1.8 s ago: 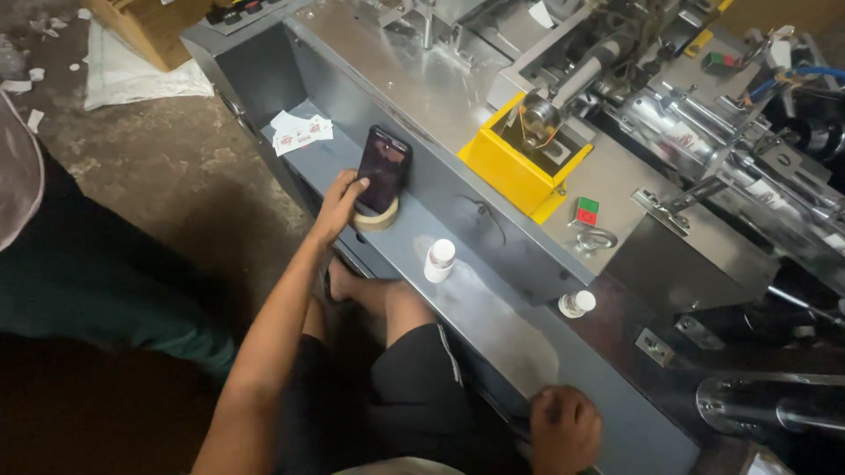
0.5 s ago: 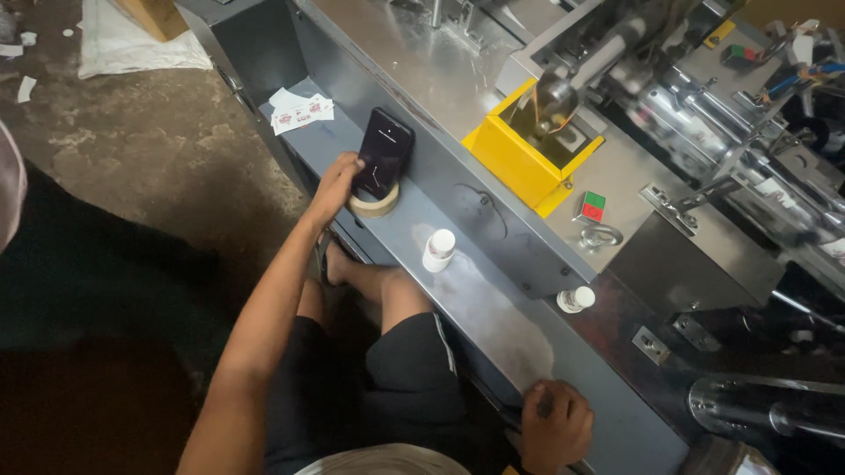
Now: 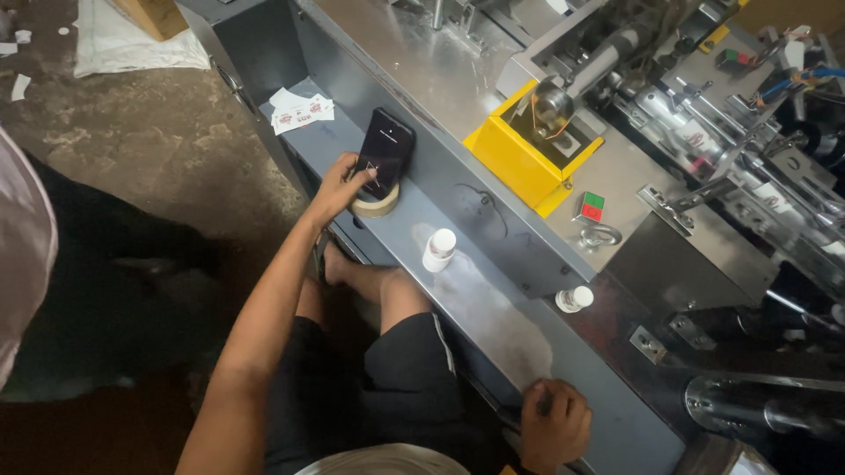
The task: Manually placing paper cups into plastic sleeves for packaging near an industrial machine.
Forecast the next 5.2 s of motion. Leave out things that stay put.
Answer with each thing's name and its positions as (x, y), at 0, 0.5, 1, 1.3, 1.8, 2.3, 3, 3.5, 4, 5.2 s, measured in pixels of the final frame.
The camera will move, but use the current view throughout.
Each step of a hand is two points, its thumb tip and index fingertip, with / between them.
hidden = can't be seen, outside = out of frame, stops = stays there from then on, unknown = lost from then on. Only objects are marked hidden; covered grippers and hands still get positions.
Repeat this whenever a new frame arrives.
left hand: (372, 174)/(371, 169) (370, 171)/(369, 167) (364, 167)/(369, 168) (370, 170)/(371, 165) (363, 174)/(371, 164) (378, 167)/(376, 167) (354, 168)/(371, 161) (363, 180)/(368, 159) stops

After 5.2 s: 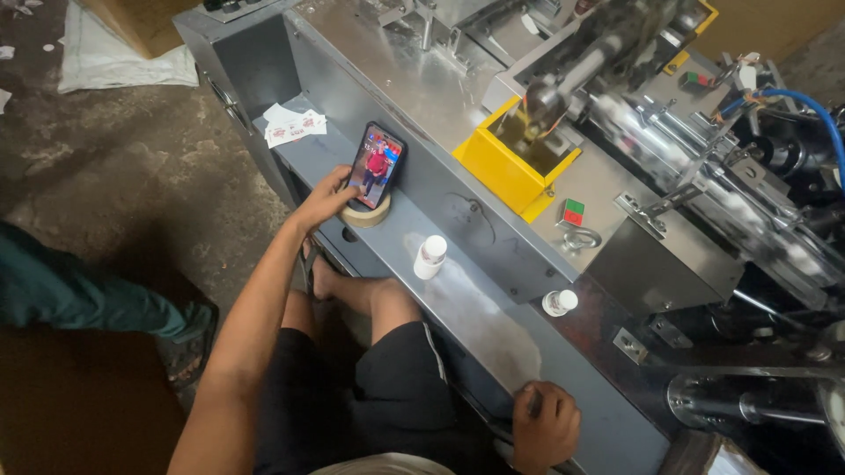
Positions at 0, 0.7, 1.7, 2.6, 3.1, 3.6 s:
left hand: (359, 191)/(364, 177) (362, 194)/(368, 174) (362, 166)/(365, 178) (372, 166)/(371, 156) (363, 183)/(365, 169) (360, 185)/(362, 161)

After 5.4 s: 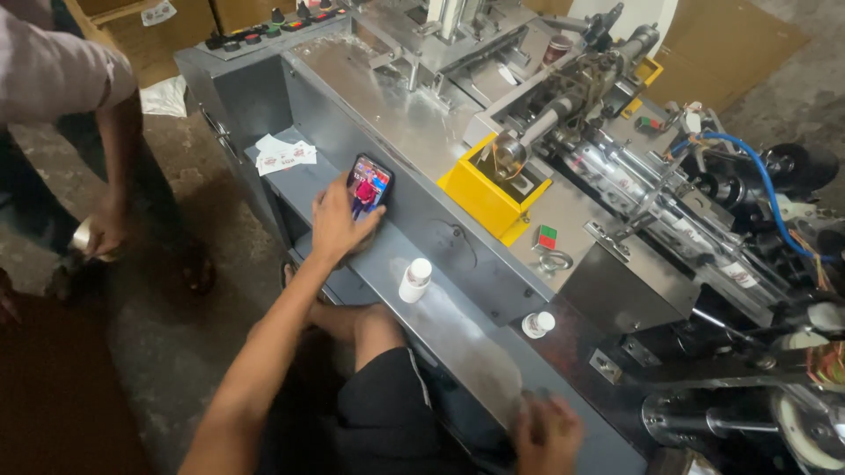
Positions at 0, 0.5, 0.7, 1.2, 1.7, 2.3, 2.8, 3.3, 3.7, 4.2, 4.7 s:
black smartphone: (368, 187) (350, 186) (348, 190) (347, 189) (347, 189) (347, 189) (361, 178) (363, 180) (359, 179) (354, 191) (354, 191)
stack of white paper cups: hidden hidden hidden hidden (439, 306) (425, 284) stops
left hand: (379, 210)/(344, 171) (370, 227)/(313, 187) (360, 237)/(307, 203) (386, 314)/(383, 273) (425, 330)/(419, 293) (386, 284)/(381, 272) (381, 196)/(333, 152) (383, 202)/(329, 158) (382, 222)/(324, 177) (433, 324)/(427, 309) (505, 412)/(502, 406)

